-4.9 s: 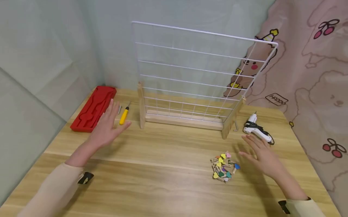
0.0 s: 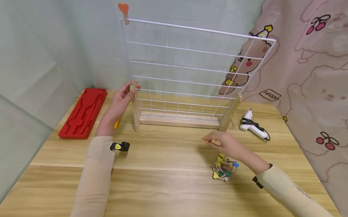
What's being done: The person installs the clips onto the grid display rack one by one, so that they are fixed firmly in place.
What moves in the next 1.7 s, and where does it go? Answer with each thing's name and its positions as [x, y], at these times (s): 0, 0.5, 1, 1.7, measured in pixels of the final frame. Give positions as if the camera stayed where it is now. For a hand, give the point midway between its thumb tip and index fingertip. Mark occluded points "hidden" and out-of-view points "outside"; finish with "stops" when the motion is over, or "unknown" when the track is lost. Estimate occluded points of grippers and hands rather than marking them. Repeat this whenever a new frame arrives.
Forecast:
yellow heart clip: [222, 157] [220, 155] [219, 153] [185, 82]
right hand: [199, 141] [215, 155] [212, 153] [180, 88]

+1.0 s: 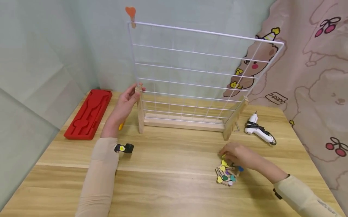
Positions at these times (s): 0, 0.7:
yellow heart clip: [223, 157] [191, 85]
right hand: [217, 156] [185, 90]

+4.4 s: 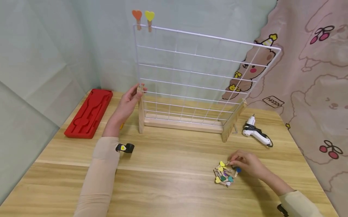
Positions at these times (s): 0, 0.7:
pink heart clip: [229, 163] [217, 127]
right hand: [226, 163] [213, 132]

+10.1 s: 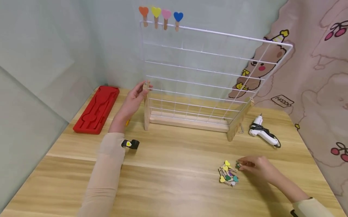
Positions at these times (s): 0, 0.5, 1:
dark green heart clip: [238, 165] [240, 150] [226, 120]
right hand: [234, 165] [233, 152] [222, 125]

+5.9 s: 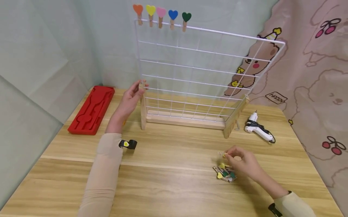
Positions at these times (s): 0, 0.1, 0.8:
yellow heart clip: [223, 154] [223, 148] [219, 56]
right hand: [221, 155] [221, 150] [218, 62]

